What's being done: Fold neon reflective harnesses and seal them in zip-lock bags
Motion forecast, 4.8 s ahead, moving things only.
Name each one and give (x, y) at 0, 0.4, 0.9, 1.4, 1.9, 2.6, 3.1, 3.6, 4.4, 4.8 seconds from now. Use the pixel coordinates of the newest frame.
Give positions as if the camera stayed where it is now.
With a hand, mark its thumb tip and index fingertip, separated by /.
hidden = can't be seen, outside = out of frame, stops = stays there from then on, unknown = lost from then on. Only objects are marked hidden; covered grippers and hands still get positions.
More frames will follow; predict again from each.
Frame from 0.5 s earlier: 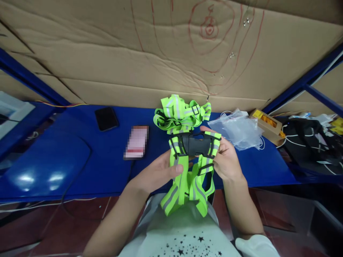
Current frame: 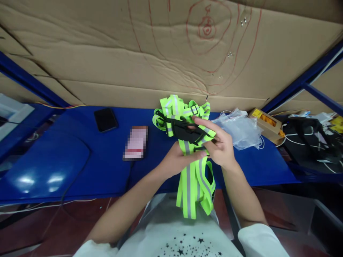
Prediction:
neon reflective harness: (193, 161) (189, 165) (187, 159) (183, 153) (185, 158) (185, 159) (184, 158) (184, 155) (185, 155) (188, 154)
left hand: (207, 153)/(206, 139) (203, 151)/(202, 148) (195, 148)/(197, 149) (183, 137)/(194, 147) (185, 152)/(194, 147) (189, 151)/(191, 149) (182, 139)/(194, 152) (190, 142)/(193, 150) (188, 143)/(195, 149) (192, 147)/(196, 152)
right hand: (200, 138)/(193, 122) (193, 136)/(192, 126) (193, 134)/(192, 124) (195, 148)/(183, 136) (191, 146)/(189, 131) (186, 148)/(183, 142) (194, 145)/(185, 135) (195, 142)/(192, 123) (195, 147)/(183, 140) (206, 147)/(196, 128)

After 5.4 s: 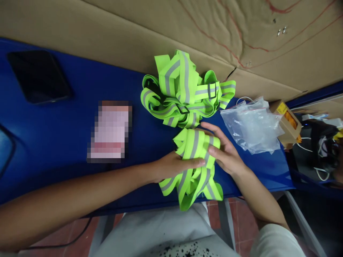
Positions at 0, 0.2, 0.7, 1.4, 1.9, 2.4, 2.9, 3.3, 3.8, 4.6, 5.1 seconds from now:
neon reflective harness: (194, 164) (192, 175) (196, 187) (190, 177) (198, 165) (195, 166) (191, 156) (196, 159) (189, 147) (196, 153) (192, 141)
clear zip-lock bag: hidden hidden hidden hidden hidden hidden hidden hidden hidden (254, 127) (235, 138)
left hand: (209, 162)/(207, 153) (209, 180)/(212, 167) (206, 196)/(214, 191) (211, 176)/(211, 171) (206, 175)/(208, 169) (201, 174)/(204, 162) (204, 166)/(206, 152) (201, 167)/(204, 155) unknown
right hand: (206, 151)/(201, 125) (209, 167)/(191, 134) (232, 206)/(189, 151) (202, 164)/(192, 143) (214, 158)/(209, 138) (208, 165)/(204, 147) (206, 183)/(192, 153) (198, 160)/(196, 138) (199, 162)/(189, 151) (231, 121)/(229, 110) (218, 138)/(223, 141)

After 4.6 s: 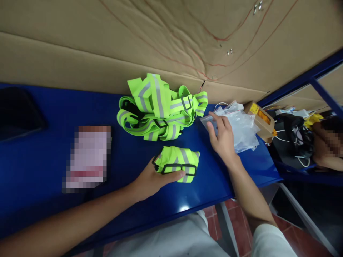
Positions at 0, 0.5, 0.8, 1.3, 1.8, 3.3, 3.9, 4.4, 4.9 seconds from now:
neon reflective harness: (178, 163) (174, 152) (181, 162) (178, 161) (171, 153) (182, 165) (187, 189) (198, 188) (200, 196)
clear zip-lock bag: (228, 130) (217, 141) (202, 140) (205, 143) (199, 143) (192, 147) (194, 163) (181, 185) (183, 195)
left hand: (187, 171)/(184, 155) (182, 157)/(179, 146) (187, 172)/(186, 154) (187, 169)/(186, 155) (181, 158)/(178, 147) (173, 167)/(183, 155) (171, 189)/(191, 173) (197, 212)/(198, 160) (204, 226)/(204, 183)
right hand: (207, 127)/(205, 117) (202, 144)/(207, 146) (200, 159)/(194, 151) (200, 162)/(198, 156) (187, 170)/(189, 174) (193, 177)/(194, 169) (195, 198)/(187, 186) (201, 211)/(209, 166) (212, 218)/(210, 180)

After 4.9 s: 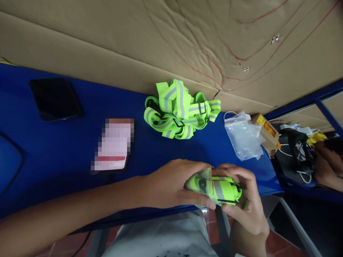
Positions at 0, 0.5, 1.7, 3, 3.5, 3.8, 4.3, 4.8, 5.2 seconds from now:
neon reflective harness: (214, 188) (200, 179) (188, 172) (184, 179) (183, 180) (180, 180) (182, 179) (181, 180) (180, 182)
clear zip-lock bag: (199, 186) (196, 180) (187, 169) (185, 175) (183, 176) (181, 177) (184, 175) (183, 176) (181, 178)
left hand: (219, 211)/(217, 178) (214, 171)/(211, 162) (194, 148)/(196, 144) (197, 165)/(195, 154) (196, 158)/(195, 154) (194, 157)/(194, 153) (196, 160)/(196, 154) (196, 169)/(197, 151) (196, 172)/(198, 152)
right hand: (224, 207)/(224, 174) (214, 196)/(212, 159) (206, 159)/(204, 155) (205, 158)/(201, 152) (207, 169)/(208, 168) (207, 171)/(208, 170) (207, 161)/(207, 161) (205, 161)/(200, 164) (207, 180)/(198, 173)

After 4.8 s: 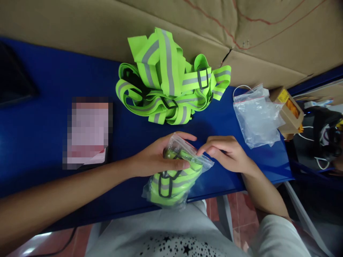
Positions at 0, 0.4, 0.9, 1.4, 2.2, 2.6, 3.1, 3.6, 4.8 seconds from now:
left hand: (192, 166)/(195, 140) (191, 169)/(196, 142) (190, 159)/(193, 139) (189, 157)/(191, 138) (190, 161)/(192, 140) (186, 138)/(194, 142) (184, 136)/(192, 140) (186, 137)/(194, 142) (195, 166)/(196, 153)
right hand: (204, 154)/(199, 157) (206, 178)/(196, 168) (205, 169)/(214, 167) (204, 161)/(198, 156) (204, 163)/(203, 155) (206, 165)/(216, 162) (209, 162)/(216, 162) (205, 160)/(211, 160) (199, 159)/(203, 160)

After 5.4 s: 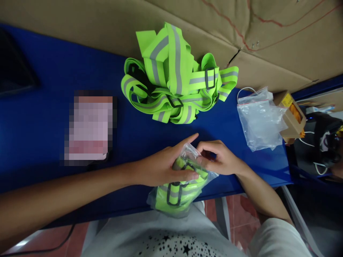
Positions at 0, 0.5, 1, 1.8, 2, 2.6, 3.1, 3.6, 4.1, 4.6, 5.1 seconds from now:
neon reflective harness: (180, 186) (180, 192) (180, 194) (181, 193) (181, 193) (179, 192) (193, 175) hidden outside outside outside
clear zip-lock bag: (181, 182) (182, 189) (182, 191) (182, 191) (182, 191) (181, 190) (195, 173) hidden outside outside outside
neon reflective harness: (175, 66) (175, 66) (175, 66) (175, 66) (175, 66) (175, 66) (175, 66) (175, 66) (175, 66) (182, 60) (194, 51)
left hand: (199, 176)/(197, 136) (199, 184)/(201, 138) (202, 188)/(198, 136) (197, 159)/(196, 150) (195, 156)/(193, 156) (193, 155)/(190, 158) (200, 177)/(198, 136) unknown
right hand: (198, 161)/(202, 163) (193, 160)/(202, 164) (191, 159)/(200, 165) (197, 158)/(200, 160) (197, 160)/(201, 161) (195, 161)/(199, 161) (204, 142)/(204, 143) (225, 121)/(214, 127) (211, 129)/(204, 133) (207, 133)/(201, 132) (195, 108)/outside

